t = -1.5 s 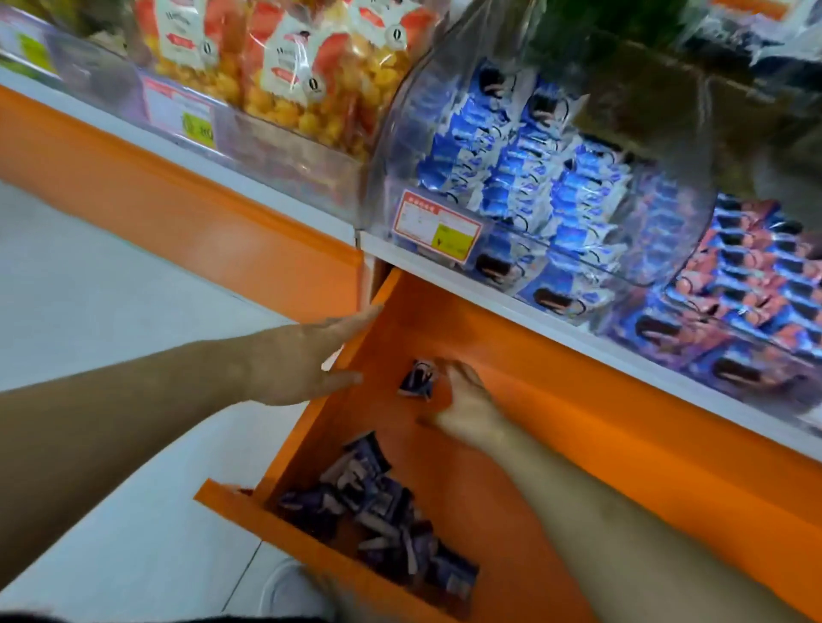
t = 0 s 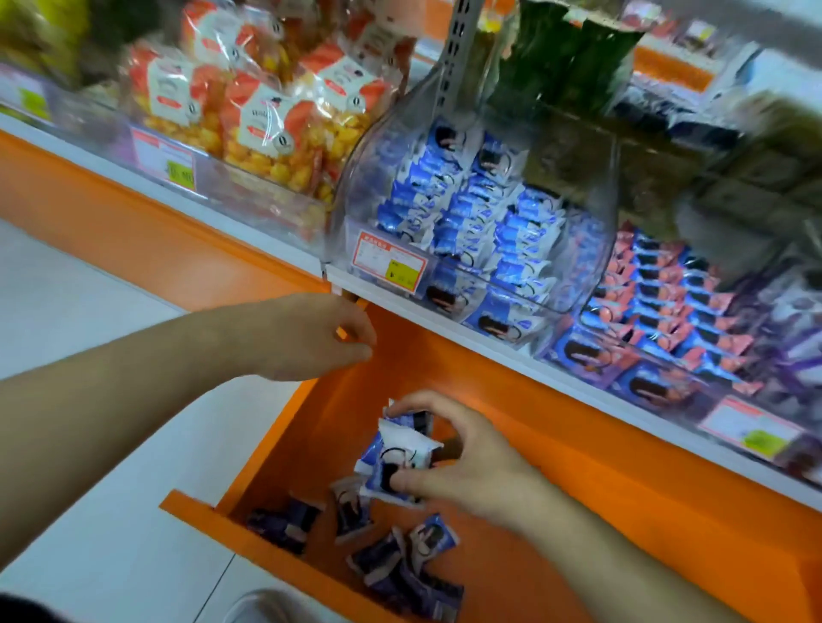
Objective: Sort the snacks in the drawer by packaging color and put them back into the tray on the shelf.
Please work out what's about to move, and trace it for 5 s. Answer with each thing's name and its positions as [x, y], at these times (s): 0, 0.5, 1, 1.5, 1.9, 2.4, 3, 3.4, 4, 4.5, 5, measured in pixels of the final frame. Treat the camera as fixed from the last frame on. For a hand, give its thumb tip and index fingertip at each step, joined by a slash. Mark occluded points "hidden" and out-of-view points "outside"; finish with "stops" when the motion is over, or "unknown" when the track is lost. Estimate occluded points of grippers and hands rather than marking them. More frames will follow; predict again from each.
blue and white cookie packet: [398, 465] [576, 253] [566, 181] [519, 173] [529, 163] [517, 160] [525, 171] [548, 152] [539, 176] hidden hidden
blue and white cookie packet: hidden hidden hidden hidden [507, 268] [507, 268] [507, 268] [507, 268] [507, 268] [507, 268] [514, 199]
left hand: [378, 353]/[381, 351] [524, 242]/[549, 222] [458, 182]/[466, 158] [481, 183]/[485, 168] [500, 164]/[499, 164] [516, 174]/[506, 112] [509, 172]/[505, 163] [476, 181]/[472, 159] [446, 201]/[451, 177] [447, 202]/[452, 183] [436, 208]/[445, 187]
right hand: [394, 478]/[391, 414] [560, 272]/[589, 202] [558, 158]/[568, 136] [515, 149]/[506, 135] [551, 139]/[542, 129] [545, 180]/[551, 124] [567, 135]/[533, 153] [551, 163]/[553, 133] [552, 171]/[536, 154] [506, 212]/[487, 207] [520, 212]/[521, 186]

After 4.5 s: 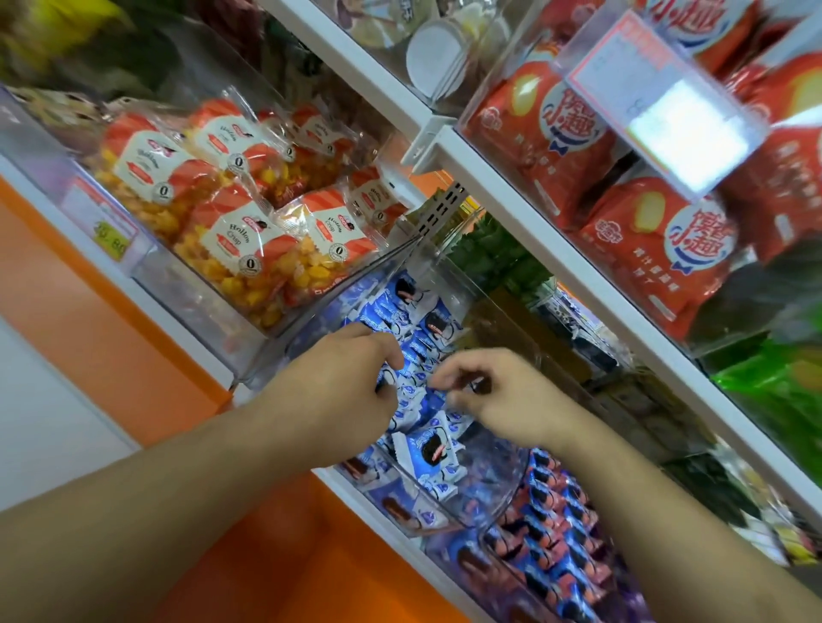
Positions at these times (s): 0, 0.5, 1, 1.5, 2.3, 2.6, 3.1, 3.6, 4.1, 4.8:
blue and white cookie packet: [430, 451] [455, 384] [400, 299] [401, 298] [405, 291] hidden hidden hidden hidden hidden
blue and white cookie packet: hidden hidden hidden [382, 384] [388, 358] [389, 302] stops
left hand: [396, 376]/[406, 356] [384, 378]/[398, 356] [379, 375]/[394, 355] [366, 376]/[373, 358] [373, 346]/[387, 308] [346, 319]/[367, 242] [347, 314]/[363, 237] [344, 317]/[361, 238] stops
right hand: [445, 395]/[429, 384] [457, 397]/[464, 375] [417, 300]/[418, 290] [434, 332]/[408, 297] [395, 373]/[400, 343] [401, 307]/[411, 296] [451, 327]/[456, 301] [462, 331]/[451, 310] [462, 366]/[453, 345] [496, 350]/[483, 338]

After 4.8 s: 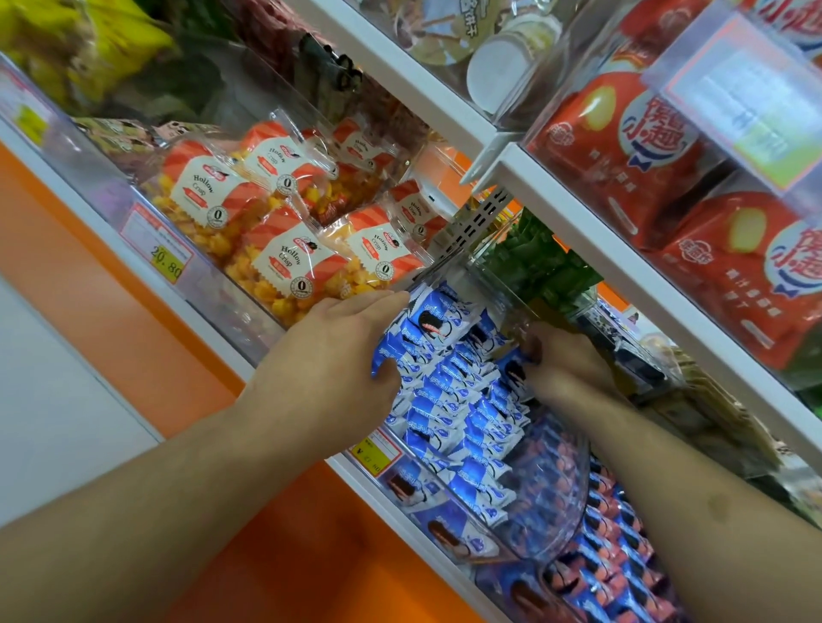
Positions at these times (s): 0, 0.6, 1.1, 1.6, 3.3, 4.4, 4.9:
left hand: [395, 342]/[412, 264] [398, 363]/[412, 280] [287, 618]/[332, 498] outside/[252, 515] outside unknown
right hand: [541, 367]/[528, 355] [517, 373]/[515, 362] outside outside outside outside outside

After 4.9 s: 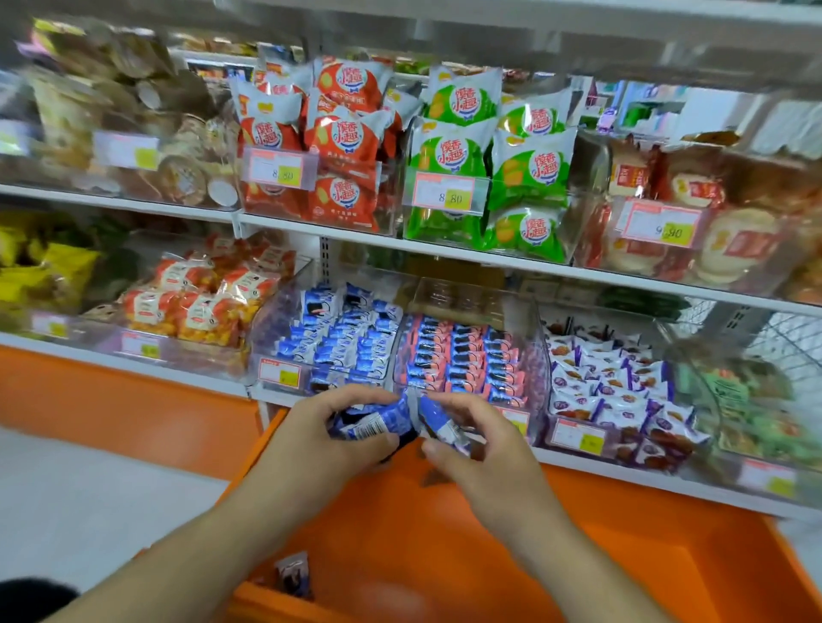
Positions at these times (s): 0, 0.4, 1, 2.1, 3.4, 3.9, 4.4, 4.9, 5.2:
blue and white cookie packet: [372, 421] [389, 386] [369, 361] [347, 355] [393, 307] [391, 302] hidden hidden hidden
blue and white cookie packet: hidden hidden [387, 403] [400, 389] [436, 352] [432, 353] [417, 325] [412, 321] [367, 298]
blue and white cookie packet: [441, 425] [452, 388] [427, 406] [432, 401] [460, 350] [461, 357] [450, 343] [452, 341] [457, 347]
left hand: [400, 436]/[400, 396] [405, 400]/[409, 364] [374, 377]/[383, 341] [352, 375]/[346, 335] [393, 313]/[394, 298] [384, 299]/[390, 294] [410, 314]/[421, 292] [406, 324]/[402, 308] [369, 302]/[361, 291]
right hand: [423, 445]/[428, 405] [458, 385]/[446, 376] [402, 396]/[410, 381] [402, 398]/[404, 364] [437, 348]/[445, 320] [437, 361]/[439, 334] [424, 341]/[433, 317] [430, 327]/[435, 322] [434, 334]/[439, 329]

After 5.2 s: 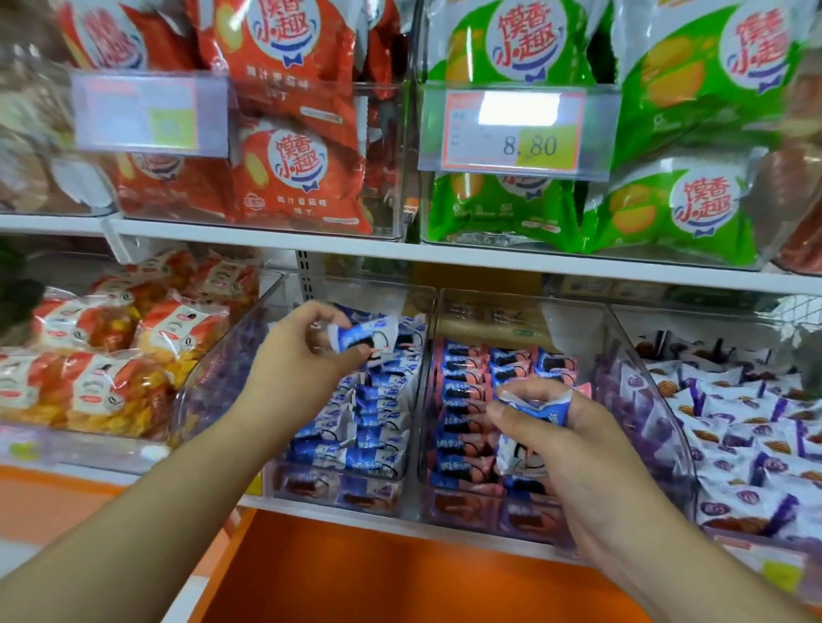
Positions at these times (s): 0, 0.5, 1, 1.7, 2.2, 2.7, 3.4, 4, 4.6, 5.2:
blue and white cookie packet: [365, 338] [399, 347] [399, 354] stops
blue and white cookie packet: [533, 430] [536, 439] [499, 423] [394, 414] [348, 330] [351, 329] stops
blue and white cookie packet: hidden hidden hidden hidden hidden hidden hidden hidden outside [453, 511]
blue and white cookie packet: hidden hidden hidden hidden hidden hidden hidden hidden outside [277, 570]
left hand: [368, 346]/[354, 330] [398, 345]/[394, 329] [367, 351]/[375, 337] [344, 416]/[346, 378] [194, 410]/[179, 336] [205, 417]/[192, 341] outside/[191, 571] outside/[196, 588] outside/[224, 582] [318, 511]/[322, 487]
right hand: [486, 404]/[495, 394] [491, 415]/[498, 400] [490, 452]/[487, 417] [400, 428]/[410, 405] [355, 321]/[350, 315] [351, 331]/[349, 324] outside outside outside [434, 568]/[408, 467]

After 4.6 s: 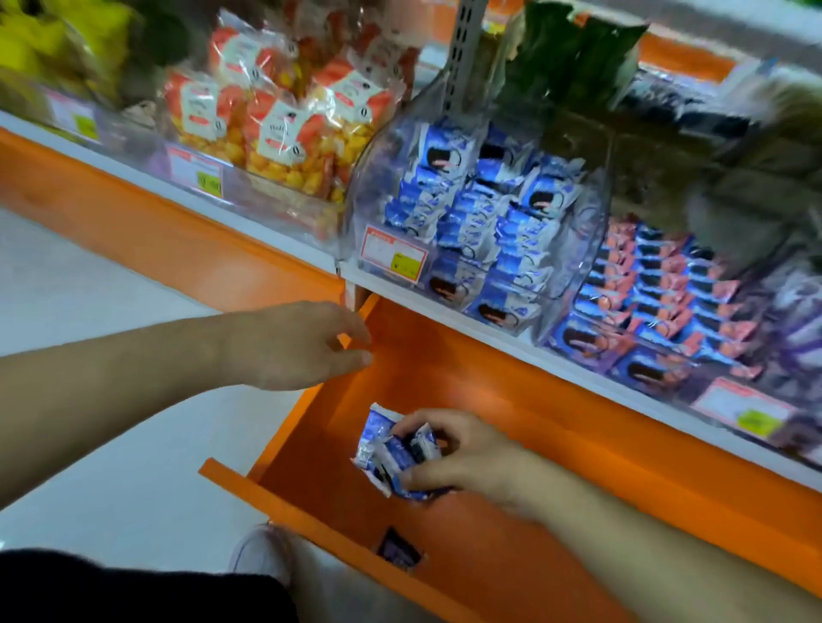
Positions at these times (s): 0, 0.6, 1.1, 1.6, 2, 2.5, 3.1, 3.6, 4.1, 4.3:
blue and white cookie packet: [414, 460] [679, 312] [640, 312] [608, 281] [608, 313] [653, 255] [488, 170] [489, 157] [486, 163] hidden
blue and white cookie packet: [378, 443] [508, 312] [560, 308] [530, 255] [528, 259] [535, 251] [379, 167] [364, 166] [376, 162] [412, 160]
blue and white cookie packet: hidden hidden hidden hidden hidden [546, 299] [398, 219] [371, 191] [383, 190] [405, 190]
left hand: [378, 361]/[373, 339] [555, 275]/[553, 260] [601, 254]/[598, 293] [606, 276]/[571, 261] [604, 292]/[574, 274] [605, 259]/[583, 267] [435, 183]/[429, 187] [419, 179]/[413, 183] [432, 180]/[429, 180] [460, 186]/[459, 174]
right hand: [401, 486]/[391, 446] [655, 348]/[632, 268] [603, 332]/[663, 291] [599, 331]/[629, 271] [614, 314]/[618, 285] [636, 280]/[638, 263] [483, 180]/[492, 157] [502, 162]/[500, 139] [505, 169]/[492, 147] [472, 146]/[448, 139]

